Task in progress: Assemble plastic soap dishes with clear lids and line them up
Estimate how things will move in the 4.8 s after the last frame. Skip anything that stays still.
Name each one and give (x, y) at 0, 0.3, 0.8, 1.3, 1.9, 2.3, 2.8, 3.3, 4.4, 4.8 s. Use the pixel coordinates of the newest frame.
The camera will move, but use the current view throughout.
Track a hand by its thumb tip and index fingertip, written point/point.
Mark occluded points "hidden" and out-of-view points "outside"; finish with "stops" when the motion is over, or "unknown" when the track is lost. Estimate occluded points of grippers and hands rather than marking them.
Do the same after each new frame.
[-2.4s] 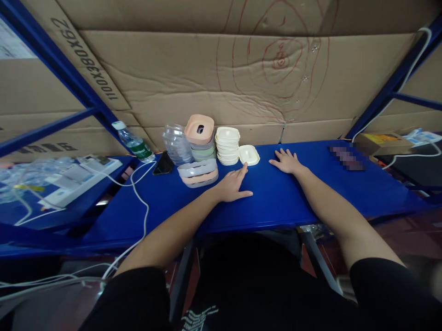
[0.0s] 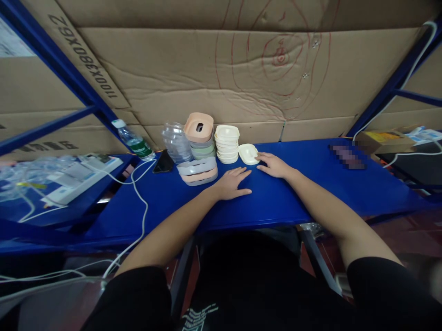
cream soap dish base: (249, 154) (260, 149) (258, 173) (258, 174) (256, 176) (256, 176) (256, 176) (256, 176) hidden hidden
gray slotted soap dish tray: (197, 166) (197, 166) (197, 166) (197, 166) (207, 163) (190, 140) (251, 157) (254, 167) (254, 171) (254, 171)
left hand: (252, 192)/(251, 171) (250, 187)/(251, 167) (253, 191)/(254, 178) (231, 169)/(231, 163) (211, 163)/(207, 164) (189, 143)/(182, 150) (240, 166)/(233, 160) (246, 179)/(243, 156) (249, 180)/(250, 166) (249, 180)/(250, 168)
right hand: (257, 167)/(254, 159) (266, 150)/(265, 153) (264, 172)/(275, 170) (264, 176)/(272, 173) (262, 159)/(267, 161) (260, 154)/(262, 152) (253, 178)/(245, 147) (264, 178)/(250, 171) (261, 183)/(248, 155) (260, 184)/(250, 152)

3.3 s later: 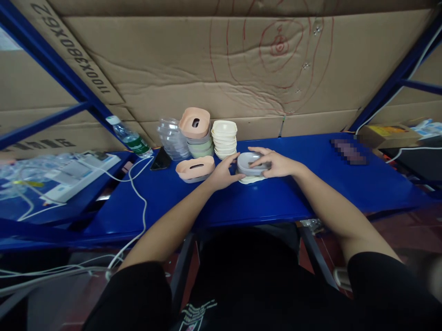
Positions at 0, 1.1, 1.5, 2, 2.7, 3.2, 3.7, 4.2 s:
clear plastic lid: (169, 128) (169, 128) (169, 128) (169, 128) (173, 127) (171, 127) (130, 72) (248, 147)
left hand: (245, 176)/(241, 152) (247, 176)/(248, 163) (247, 177)/(248, 164) (219, 146)/(216, 138) (175, 124)/(167, 118) (171, 116)/(165, 117) (112, 69)/(123, 82) (231, 135)/(237, 144)
right hand: (263, 175)/(248, 168) (260, 179)/(246, 151) (259, 180)/(248, 148) (258, 169)/(258, 141) (257, 169)/(257, 142) (256, 171)/(256, 143) (256, 165)/(264, 127) (253, 171)/(247, 142)

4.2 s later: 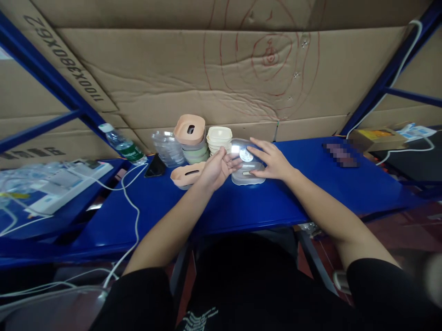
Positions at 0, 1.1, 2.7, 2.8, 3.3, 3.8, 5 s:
gray slotted soap dish tray: (249, 175) (249, 173) (306, 145) (306, 145) (313, 141) (308, 140) (315, 146)
clear plastic lid: (244, 153) (248, 168) (304, 142) (306, 142) (313, 138) (308, 138) (315, 143)
left hand: (227, 141)/(233, 150) (238, 181)/(240, 166) (244, 186)/(243, 172) (243, 186)/(243, 173) (243, 186)/(244, 174) (216, 152)/(217, 150) (218, 142)/(217, 140)
right hand: (249, 176)/(243, 147) (259, 182)/(245, 160) (305, 146)/(310, 139) (306, 146)/(311, 139) (306, 144)/(312, 138) (302, 138)/(313, 126) (293, 141)/(302, 131)

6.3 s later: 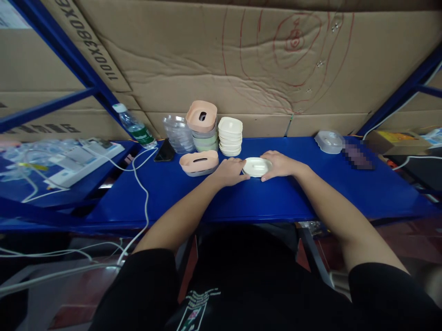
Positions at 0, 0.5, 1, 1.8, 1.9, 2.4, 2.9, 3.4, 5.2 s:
pink slotted soap dish tray: (199, 161) (213, 159) (213, 160) (246, 138) (249, 143) (253, 156) (254, 164) stops
clear plastic lid: (175, 122) (175, 122) (175, 122) (175, 122) (175, 122) (175, 122) (175, 122) (175, 122) (126, 76)
left hand: (249, 177)/(245, 167) (220, 170)/(212, 160) (216, 162)/(211, 166) (241, 147)/(238, 151) (243, 147)/(243, 147) (244, 169)/(244, 157) (241, 177)/(234, 170) (243, 179)/(235, 173) (177, 77)/(169, 90)
right hand: (261, 182)/(256, 163) (260, 183)/(255, 162) (258, 184)/(252, 160) (251, 173)/(256, 128) (253, 169)/(258, 128) (264, 174)/(257, 145) (265, 180)/(254, 153) (267, 183)/(256, 159) (265, 180)/(256, 154)

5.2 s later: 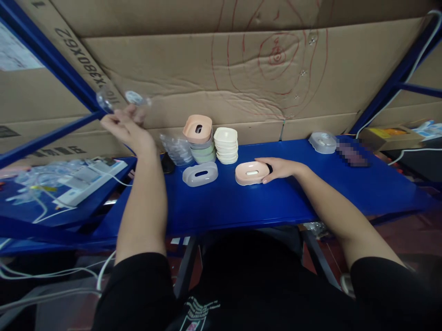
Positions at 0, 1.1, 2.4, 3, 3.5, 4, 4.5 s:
pink slotted soap dish tray: (252, 172) (252, 173) (256, 170) (255, 171) (255, 171) (254, 169) (277, 151)
clear plastic lid: (126, 102) (251, 165) (256, 167) (255, 167) (255, 168) (255, 166) (278, 148)
left hand: (171, 99)/(165, 109) (244, 177)/(238, 159) (248, 184)/(243, 162) (247, 181)/(244, 165) (247, 183)/(244, 168) stops
right hand: (263, 185)/(253, 160) (262, 180)/(252, 153) (269, 181)/(257, 159) (269, 181)/(257, 160) (269, 181)/(256, 159) (266, 184)/(252, 156) (280, 157)/(280, 143)

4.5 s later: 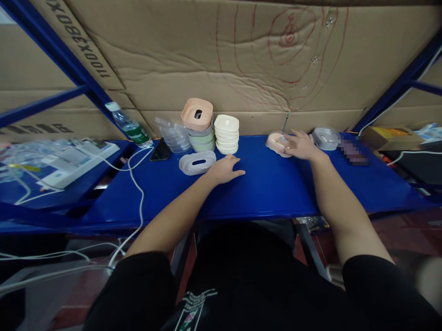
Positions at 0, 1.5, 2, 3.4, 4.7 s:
pink slotted soap dish tray: (279, 144) (312, 139) (307, 141) stops
clear plastic lid: (280, 141) (311, 136) stops
cream soap dish base: (227, 123) (227, 123) (227, 123) (231, 120) (254, 165)
left hand: (244, 172)/(241, 161) (244, 175)/(243, 163) (232, 145)/(231, 135) (229, 136)/(232, 134) (236, 165)/(235, 172)
right hand: (281, 151)/(282, 136) (282, 146)/(291, 132) (270, 155)/(271, 142) (270, 155)/(269, 146) (260, 164)/(277, 172)

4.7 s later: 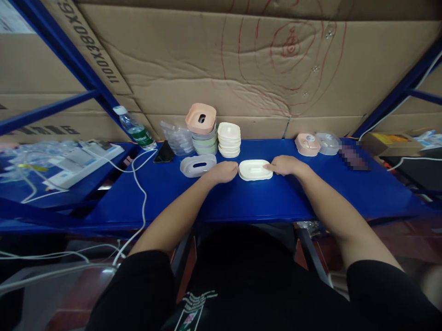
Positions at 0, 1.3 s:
left hand: (238, 168)/(236, 175) (221, 167)/(215, 168)

